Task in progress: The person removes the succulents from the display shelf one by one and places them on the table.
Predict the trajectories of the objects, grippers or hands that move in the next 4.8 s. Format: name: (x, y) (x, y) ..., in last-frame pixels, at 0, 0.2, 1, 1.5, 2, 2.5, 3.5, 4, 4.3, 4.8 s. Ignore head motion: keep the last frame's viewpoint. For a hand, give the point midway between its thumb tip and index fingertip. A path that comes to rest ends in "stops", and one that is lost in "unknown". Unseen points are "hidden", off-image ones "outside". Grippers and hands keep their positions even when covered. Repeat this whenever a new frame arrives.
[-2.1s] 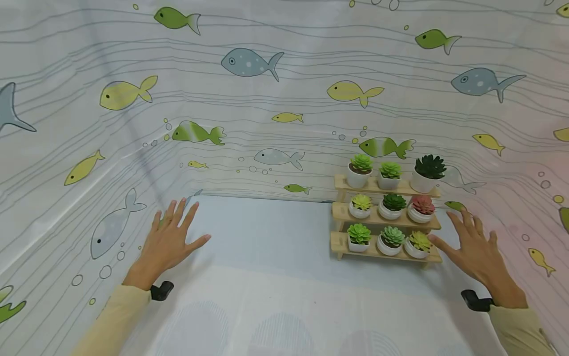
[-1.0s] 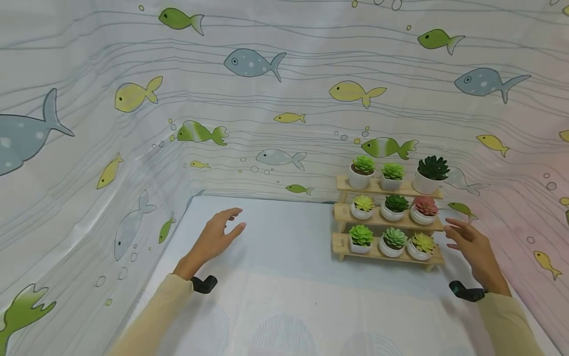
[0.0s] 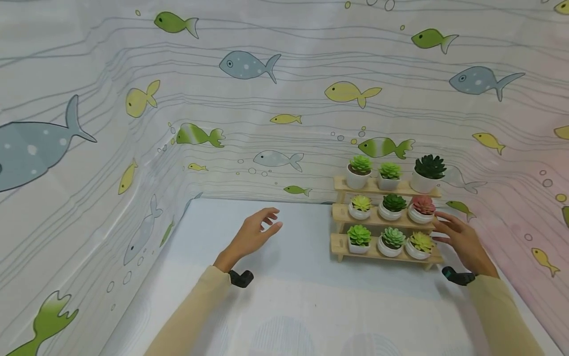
left hand: (275, 218) (276, 217) (283, 218) (290, 217) (307, 212) (325, 217) (348, 244) (351, 241) stops

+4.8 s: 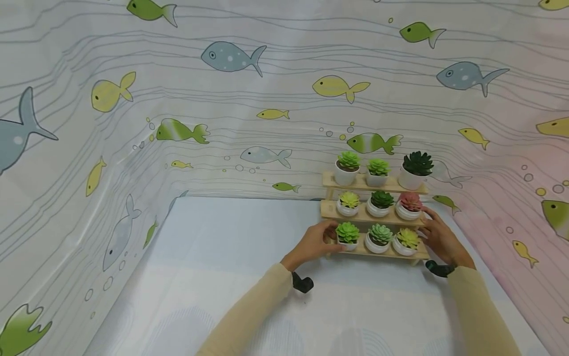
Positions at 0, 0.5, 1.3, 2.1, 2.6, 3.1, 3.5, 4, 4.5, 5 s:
bright green succulent in square white pot: (348, 236) (337, 230) (302, 219) (265, 210) (244, 205) (231, 206) (224, 210) (218, 212) stops
left hand: (339, 237) (329, 230) (295, 221) (258, 210) (238, 207) (224, 207) (215, 211) (209, 211) stops

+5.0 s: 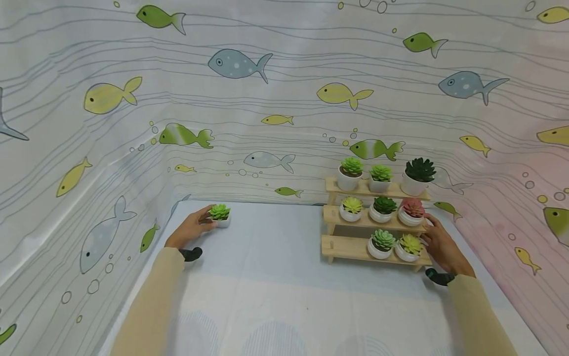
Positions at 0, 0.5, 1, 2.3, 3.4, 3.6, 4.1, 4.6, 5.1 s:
left hand: (209, 215) (210, 207) (229, 196) (314, 223) (362, 245) (365, 244) (375, 245) (380, 244) (380, 246)

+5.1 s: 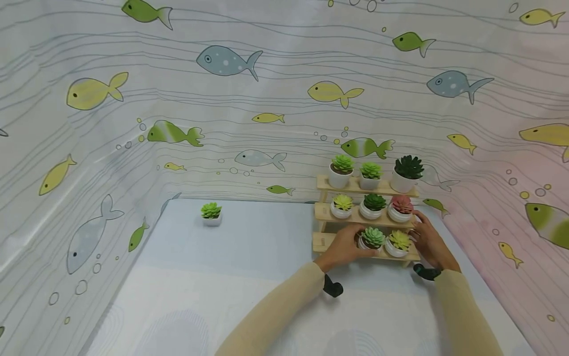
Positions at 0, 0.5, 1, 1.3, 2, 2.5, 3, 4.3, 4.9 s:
pale green succulent in round white pot: (371, 240) (361, 242) (345, 240) (334, 236) (299, 220) (273, 212) (253, 207) (244, 214) (244, 215)
left hand: (370, 243) (359, 244) (343, 241) (333, 238) (297, 221) (271, 211) (251, 206) (241, 215) (240, 212)

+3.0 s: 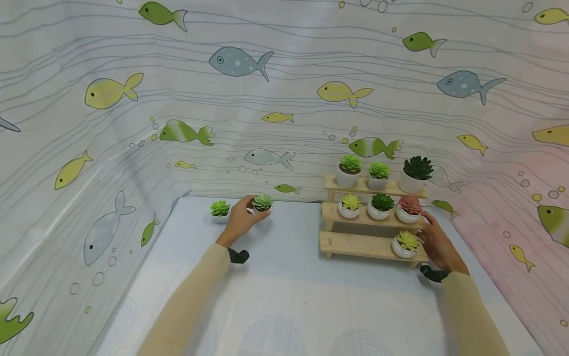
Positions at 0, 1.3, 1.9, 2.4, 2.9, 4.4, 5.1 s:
pale green succulent in round white pot: (262, 205) (253, 211) stops
left hand: (260, 204) (249, 212) (249, 210) (253, 199) (267, 194) (330, 225) (351, 232)

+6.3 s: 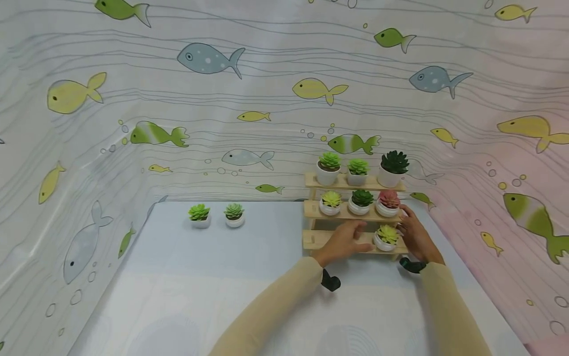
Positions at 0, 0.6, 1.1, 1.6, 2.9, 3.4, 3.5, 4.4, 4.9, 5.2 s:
yellow-green succulent in round white pot: (386, 237) (386, 237) (386, 237) (386, 237) (374, 238) (354, 234) (349, 233) (306, 219) (287, 215) (278, 214)
left hand: (366, 236) (373, 237) (380, 239) (385, 238) (373, 238) (353, 235) (348, 234) (303, 221) (284, 216) (274, 215)

